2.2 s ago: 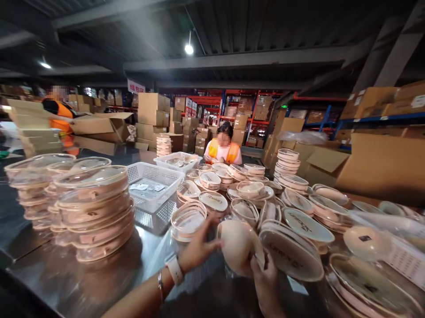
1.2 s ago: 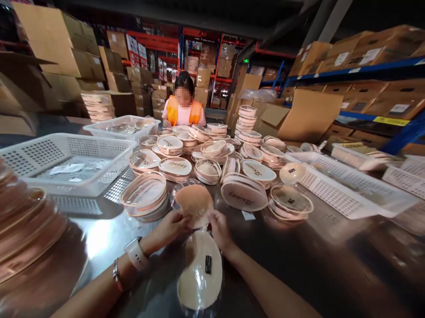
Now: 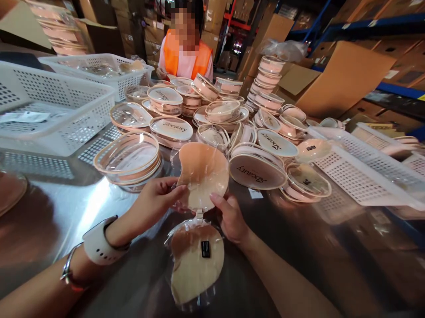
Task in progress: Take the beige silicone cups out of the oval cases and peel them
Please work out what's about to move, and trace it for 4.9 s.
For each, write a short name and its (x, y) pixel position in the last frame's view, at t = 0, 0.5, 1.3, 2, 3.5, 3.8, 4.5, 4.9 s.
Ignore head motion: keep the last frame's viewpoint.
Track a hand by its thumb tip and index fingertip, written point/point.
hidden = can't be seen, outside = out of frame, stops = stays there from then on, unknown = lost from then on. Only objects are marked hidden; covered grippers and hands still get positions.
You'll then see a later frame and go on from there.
pair of beige silicone cups in clear film: (199, 221) (201, 220) (201, 214) (227, 193) (194, 225) (197, 232) (202, 211) (194, 185)
left hand: (194, 187)/(187, 199) (198, 218)/(202, 192) (193, 225)/(198, 219) (195, 243)/(201, 229) unknown
right hand: (209, 193)/(201, 195) (209, 190)/(202, 189) (208, 189)/(205, 191) (239, 173)/(236, 173) (204, 196)/(203, 185) (213, 187)/(207, 200) (216, 192)/(228, 167) (183, 238)/(181, 200)

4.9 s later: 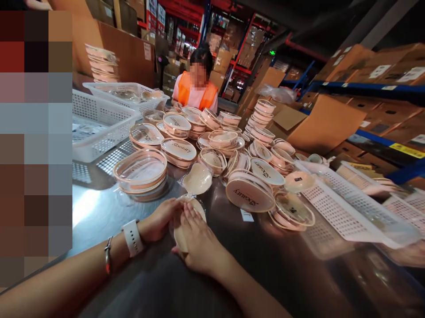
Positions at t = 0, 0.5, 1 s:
right hand: (177, 250)/(179, 213) (181, 235)/(173, 238) (167, 263)/(182, 208)

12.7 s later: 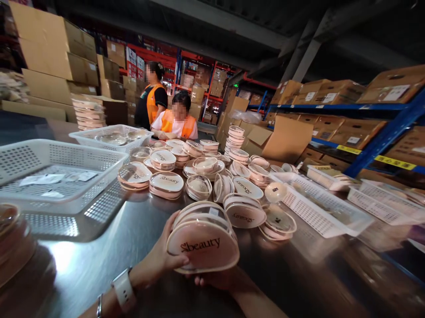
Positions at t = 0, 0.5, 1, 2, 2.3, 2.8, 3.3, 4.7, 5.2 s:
oval pink case with clear lid: (203, 238) (199, 235) (189, 224) (192, 233) (188, 245) (195, 248) (195, 251) (62, 250) (62, 250)
oval pink case with beauty logo: (244, 211) (244, 211) (244, 211) (244, 211) (244, 211) (244, 211) (244, 211) (217, 212) (198, 253)
left hand: (189, 252)/(180, 209) (183, 235)/(197, 230) (178, 239)/(172, 208) (176, 249)/(178, 215) (181, 253)/(187, 228) (177, 247)/(192, 243) (179, 258)/(176, 236) (163, 231)/(153, 208) (188, 260)/(201, 275)
right hand: (202, 246)/(188, 261) (199, 252)/(176, 282) unknown

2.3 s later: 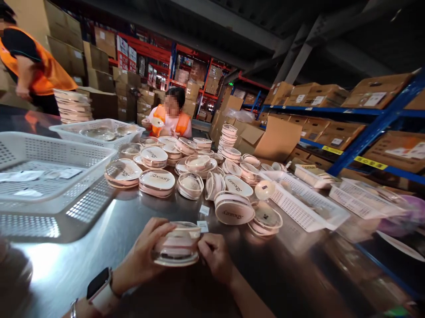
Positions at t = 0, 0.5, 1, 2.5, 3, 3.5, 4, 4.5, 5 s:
oval pink case with clear lid: (177, 244) (183, 246) (184, 250) (37, 253) stops
oval pink case with beauty logo: (234, 208) (234, 208) (234, 208) (207, 210) (186, 251) (180, 220) (184, 228) (173, 225) (176, 236)
left hand: (169, 251)/(176, 227) (165, 246)/(181, 242) (167, 256)/(164, 235) (152, 230)/(141, 207) (175, 259)/(189, 273) (177, 244)/(165, 204) (174, 250)/(176, 222) (151, 237)/(171, 223) (159, 216)/(163, 217)
right hand: (197, 240)/(204, 260) (201, 254)/(204, 269) (216, 247)/(215, 266) (217, 214)/(222, 202) (181, 243)/(164, 257) (193, 230)/(188, 240) (194, 232)/(192, 248) (187, 242)/(194, 256) (199, 227)/(197, 234)

